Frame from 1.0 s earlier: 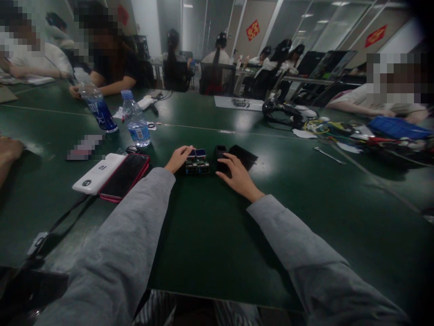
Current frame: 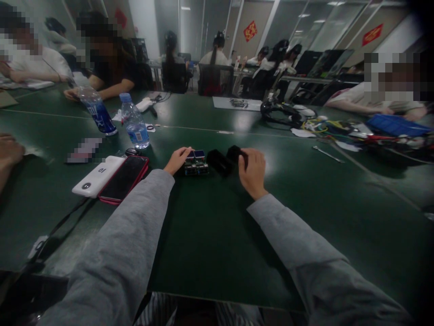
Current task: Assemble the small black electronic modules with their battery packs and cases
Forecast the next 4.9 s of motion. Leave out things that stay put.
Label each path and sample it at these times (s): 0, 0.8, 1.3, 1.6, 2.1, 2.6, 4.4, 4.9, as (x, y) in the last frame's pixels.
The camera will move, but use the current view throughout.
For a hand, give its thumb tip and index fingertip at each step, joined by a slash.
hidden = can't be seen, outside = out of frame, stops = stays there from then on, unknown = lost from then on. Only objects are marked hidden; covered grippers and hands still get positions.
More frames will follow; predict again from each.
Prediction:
black plastic case: (237, 156) (300, 183) (416, 235) stops
left hand: (191, 148)/(194, 152) (181, 143)/(187, 148) (182, 145)/(188, 149) stops

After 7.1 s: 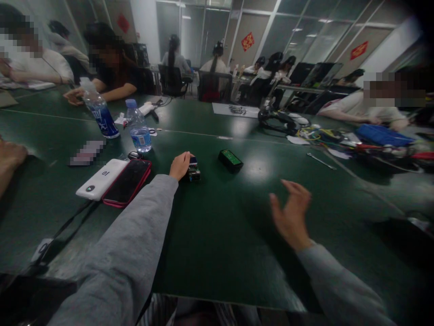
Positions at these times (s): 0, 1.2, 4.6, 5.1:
black plastic case: (400, 238) (400, 238) (211, 180) (212, 179)
green circuit board module with small screen: (194, 169) (209, 170) stops
left hand: (190, 152)/(194, 159) (187, 148)/(193, 155) (203, 159)/(203, 162) (203, 159)/(203, 162)
right hand: (263, 196)/(273, 181) (207, 170)/(213, 162) unknown

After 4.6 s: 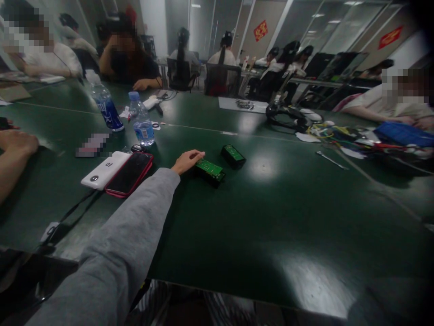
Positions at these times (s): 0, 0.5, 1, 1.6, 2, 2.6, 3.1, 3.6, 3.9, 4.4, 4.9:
black plastic case: (210, 175) (210, 174) (209, 172) (208, 171) (208, 171) (207, 170) (208, 169) (208, 170) (207, 171) (203, 172) (209, 166)

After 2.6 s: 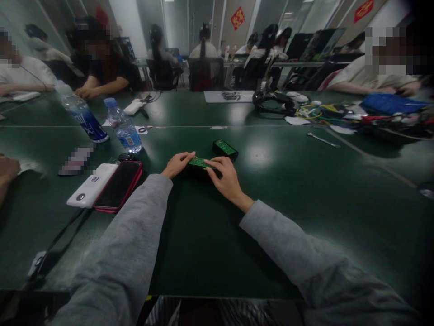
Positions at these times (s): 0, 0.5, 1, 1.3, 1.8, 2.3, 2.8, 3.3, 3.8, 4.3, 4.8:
black plastic case: (225, 150) (225, 150) (225, 150) (225, 150) (225, 150) (225, 150) (225, 152) (209, 162) (208, 161) (218, 156) (247, 150)
green circuit board module with small screen: (225, 147) (225, 147) (225, 147) (225, 147) (225, 147) (225, 147) (225, 149) (208, 159) (206, 159) (217, 152) (247, 146)
left hand: (194, 153)/(196, 160) (195, 158)/(195, 159) (194, 153)/(194, 160) (193, 151)/(196, 159) (192, 150)/(196, 157) (195, 156)/(193, 151) (190, 152)/(190, 150) (191, 153)/(193, 150) stops
right hand: (209, 169)/(204, 161) (211, 167)/(207, 158) (211, 168)/(206, 158) (207, 171)/(204, 167) (201, 186)/(194, 169) (206, 171)/(205, 154) (227, 160)/(232, 151) (212, 173)/(214, 166) (210, 174)/(213, 166) (223, 164)/(226, 157) (248, 154)/(256, 150)

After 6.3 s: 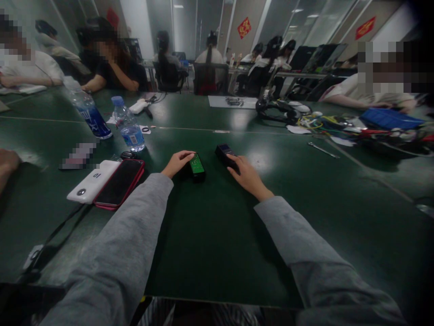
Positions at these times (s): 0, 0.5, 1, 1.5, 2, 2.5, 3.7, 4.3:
black plastic case: (226, 156) (254, 144) (246, 154) stops
black plastic case: (197, 168) (197, 169) (197, 168) (197, 168) (200, 172) (205, 169) (215, 162) (204, 164)
green circuit board module with small screen: (197, 165) (197, 165) (197, 165) (197, 163) (199, 167) (205, 165) (212, 163) hidden
left hand: (194, 155)/(195, 154) (194, 155)/(195, 153) (194, 155)/(196, 154) (194, 155)/(195, 154) (195, 156)/(198, 156) (196, 157)/(199, 155) (188, 160)/(186, 153) (188, 160)/(187, 153)
right hand: (229, 168)/(229, 155) (252, 157)/(259, 142) (244, 160)/(255, 147) (197, 185)/(203, 164) (197, 185)/(202, 166) (204, 181)/(211, 163) (219, 173)/(219, 160) (206, 181)/(205, 163)

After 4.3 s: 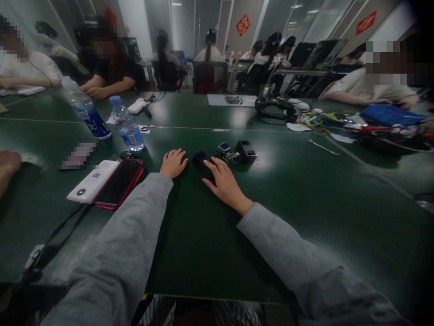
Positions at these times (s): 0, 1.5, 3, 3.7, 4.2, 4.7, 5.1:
black plastic case: (203, 163) (212, 160) stops
right hand: (206, 179)/(204, 161) (216, 174)/(215, 158) stops

